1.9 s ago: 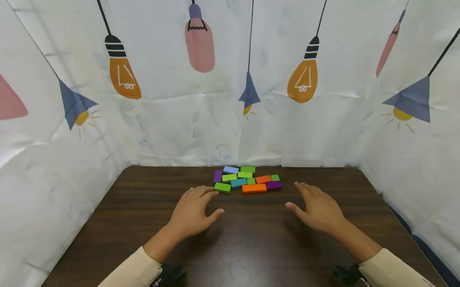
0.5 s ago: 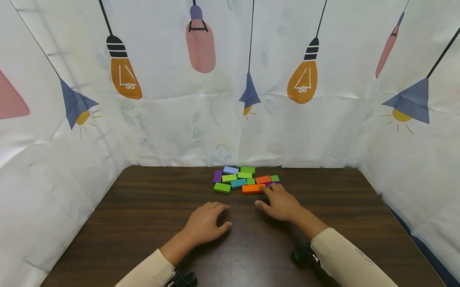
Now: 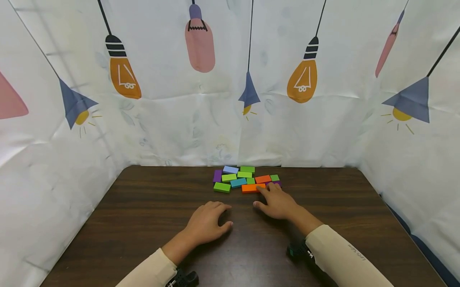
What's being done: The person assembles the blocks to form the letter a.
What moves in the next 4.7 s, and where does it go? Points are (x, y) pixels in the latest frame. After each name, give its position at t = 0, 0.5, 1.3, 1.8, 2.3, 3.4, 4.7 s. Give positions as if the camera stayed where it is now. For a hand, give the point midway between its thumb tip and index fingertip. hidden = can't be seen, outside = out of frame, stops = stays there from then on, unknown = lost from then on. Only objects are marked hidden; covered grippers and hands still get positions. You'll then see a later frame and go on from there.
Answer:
long orange block: (254, 188) (255, 192) (258, 195) stops
left hand: (225, 218) (226, 218) (235, 218) (238, 214) (242, 212) (252, 211) (252, 212)
right hand: (249, 198) (251, 200) (253, 203) (252, 203) (255, 203) (256, 202) (253, 185)

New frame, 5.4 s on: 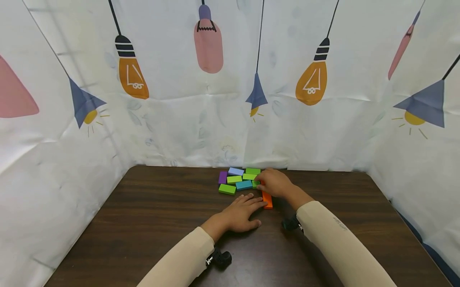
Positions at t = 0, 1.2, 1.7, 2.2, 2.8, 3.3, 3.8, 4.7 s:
small green square block: (256, 183) (267, 185) (280, 194) (284, 204) (282, 210) (276, 212) (270, 211) (270, 210)
right hand: (249, 187) (260, 188) (274, 197) (277, 208) (276, 216) (273, 216) (267, 217) (263, 211)

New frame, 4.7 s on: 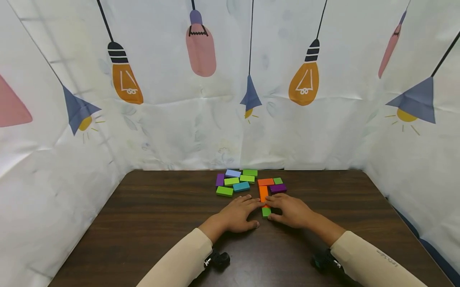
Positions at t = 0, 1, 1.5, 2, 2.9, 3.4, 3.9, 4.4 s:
teal block: (242, 187) (242, 187) (244, 186) (244, 187) (251, 186) stops
left hand: (256, 215) (255, 215) (238, 196) (232, 192) (240, 193) (240, 192) (227, 188) (227, 190)

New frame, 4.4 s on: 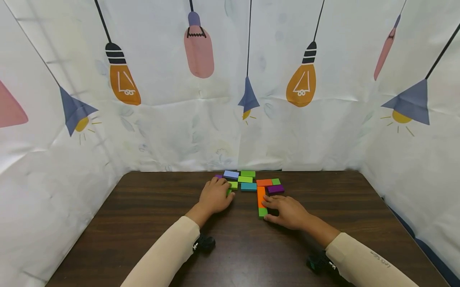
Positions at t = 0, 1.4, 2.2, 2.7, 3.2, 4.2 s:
green rectangular block: (228, 192) (228, 192) (228, 192) (226, 193) (226, 192) (234, 203)
left hand: (225, 191) (226, 189) (217, 195) (219, 195) (219, 194) (227, 207)

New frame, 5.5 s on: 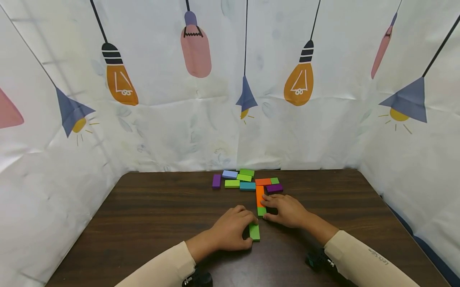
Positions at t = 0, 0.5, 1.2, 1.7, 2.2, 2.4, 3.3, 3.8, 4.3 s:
green rectangular block: (254, 230) (256, 230) (258, 228) (261, 228) stops
left hand: (249, 235) (251, 234) (250, 233) (251, 233) (253, 232) (254, 232) (254, 231) (241, 217) (224, 203)

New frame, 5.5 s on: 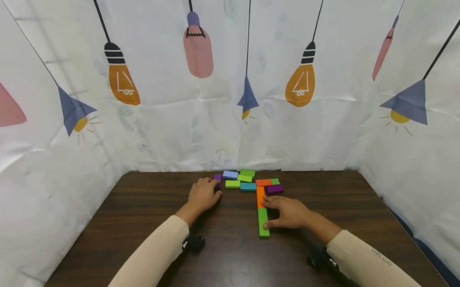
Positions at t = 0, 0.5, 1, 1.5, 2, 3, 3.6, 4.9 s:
violet rectangular block: (218, 182) (219, 183) (217, 183) (219, 183) (231, 192) (247, 211) stops
left hand: (212, 188) (212, 189) (206, 188) (209, 186) (221, 196) (237, 214) (240, 216) (234, 201)

